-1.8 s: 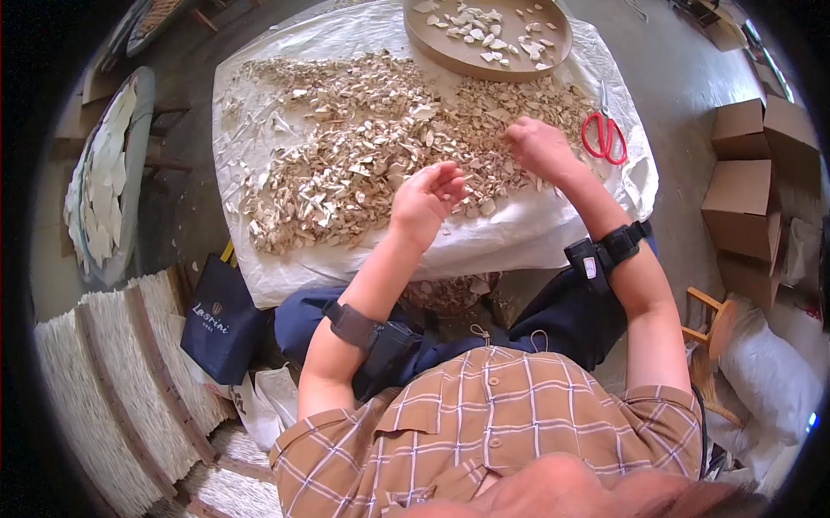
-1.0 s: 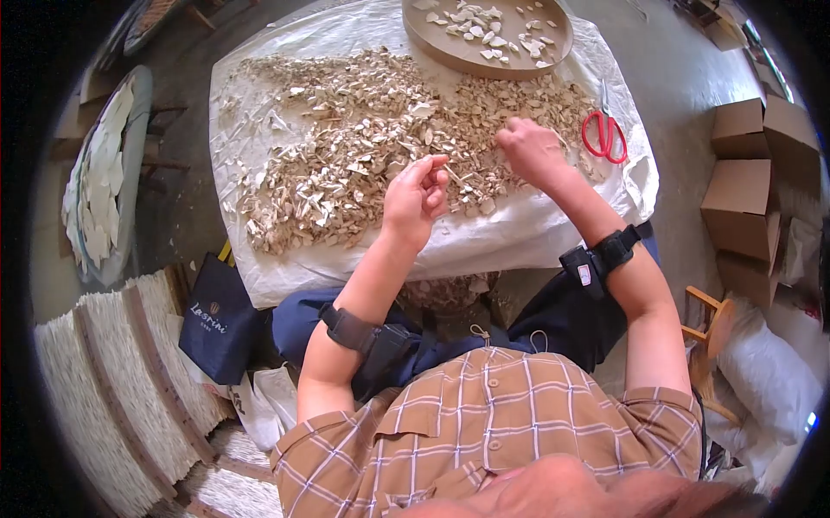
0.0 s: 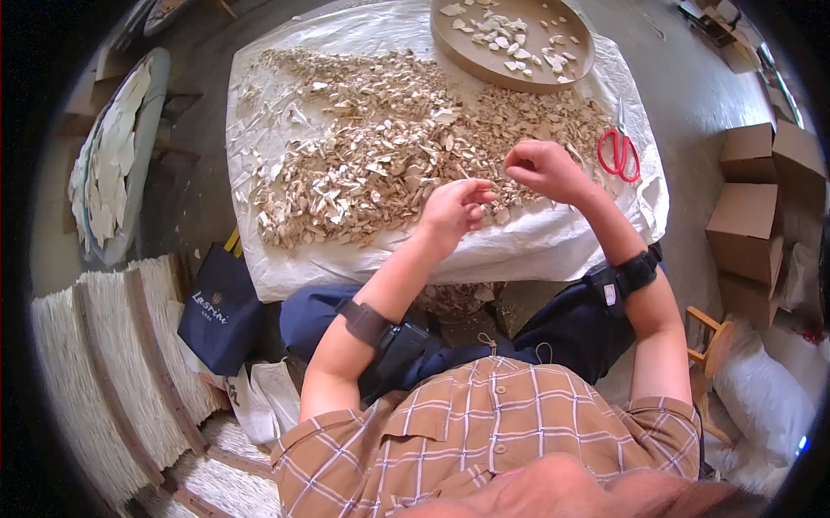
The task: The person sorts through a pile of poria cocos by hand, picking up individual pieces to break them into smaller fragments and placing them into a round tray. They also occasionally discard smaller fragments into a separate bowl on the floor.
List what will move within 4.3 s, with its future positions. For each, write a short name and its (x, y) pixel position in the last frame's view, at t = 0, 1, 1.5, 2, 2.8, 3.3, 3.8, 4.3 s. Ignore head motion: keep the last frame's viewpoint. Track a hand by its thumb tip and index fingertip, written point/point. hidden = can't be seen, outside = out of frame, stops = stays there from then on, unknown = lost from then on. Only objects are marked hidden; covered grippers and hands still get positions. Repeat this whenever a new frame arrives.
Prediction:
right hand: (516, 168)/(515, 167) (503, 183)/(500, 177) (529, 155)/(528, 151) (523, 147)/(524, 145) (533, 152)/(534, 150) (536, 127)/(537, 123) (488, 188)/(484, 182) (518, 120)/(517, 118)

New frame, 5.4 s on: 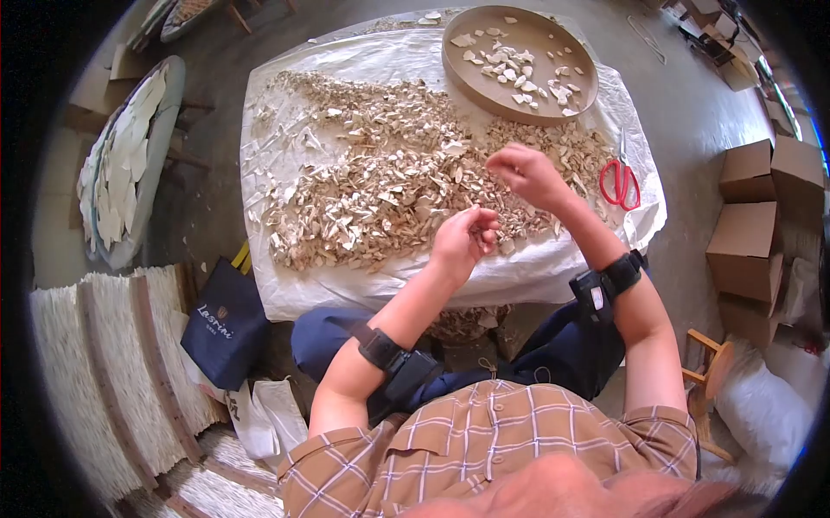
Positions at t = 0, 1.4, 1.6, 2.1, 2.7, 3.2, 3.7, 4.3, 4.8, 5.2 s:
handful of small poria fragments: (479, 232) (472, 220) (471, 219) (450, 217) (454, 215) (476, 229) (468, 216) (432, 206) (424, 203) (423, 206)
left hand: (473, 206)/(491, 213) (471, 191)/(482, 195) (469, 191)/(479, 198) (448, 186)/(457, 194) (453, 188)/(455, 201) (475, 202)/(486, 208) (466, 189)/(479, 189) (429, 172)/(441, 176) (422, 171)/(429, 168) (422, 173)/(426, 170)
right hand: (493, 179)/(488, 174) (489, 200)/(486, 187) (502, 201)/(503, 185) (536, 209)/(536, 209) (514, 213)/(520, 213) (504, 210)/(501, 202) (541, 201)/(534, 200) (512, 214)/(500, 212) (498, 214)/(488, 211) (502, 200)/(499, 198)

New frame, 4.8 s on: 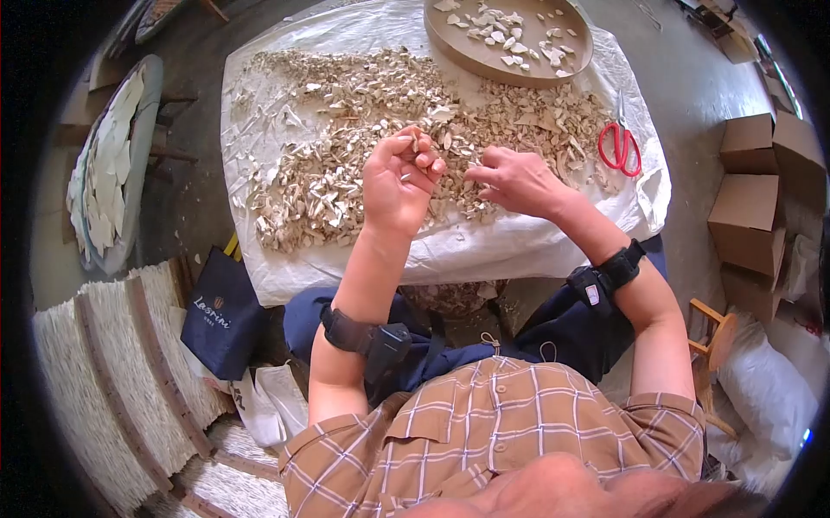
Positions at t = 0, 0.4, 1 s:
right hand: (491, 180)/(480, 177) (494, 165)/(492, 163) (478, 167)/(480, 165)

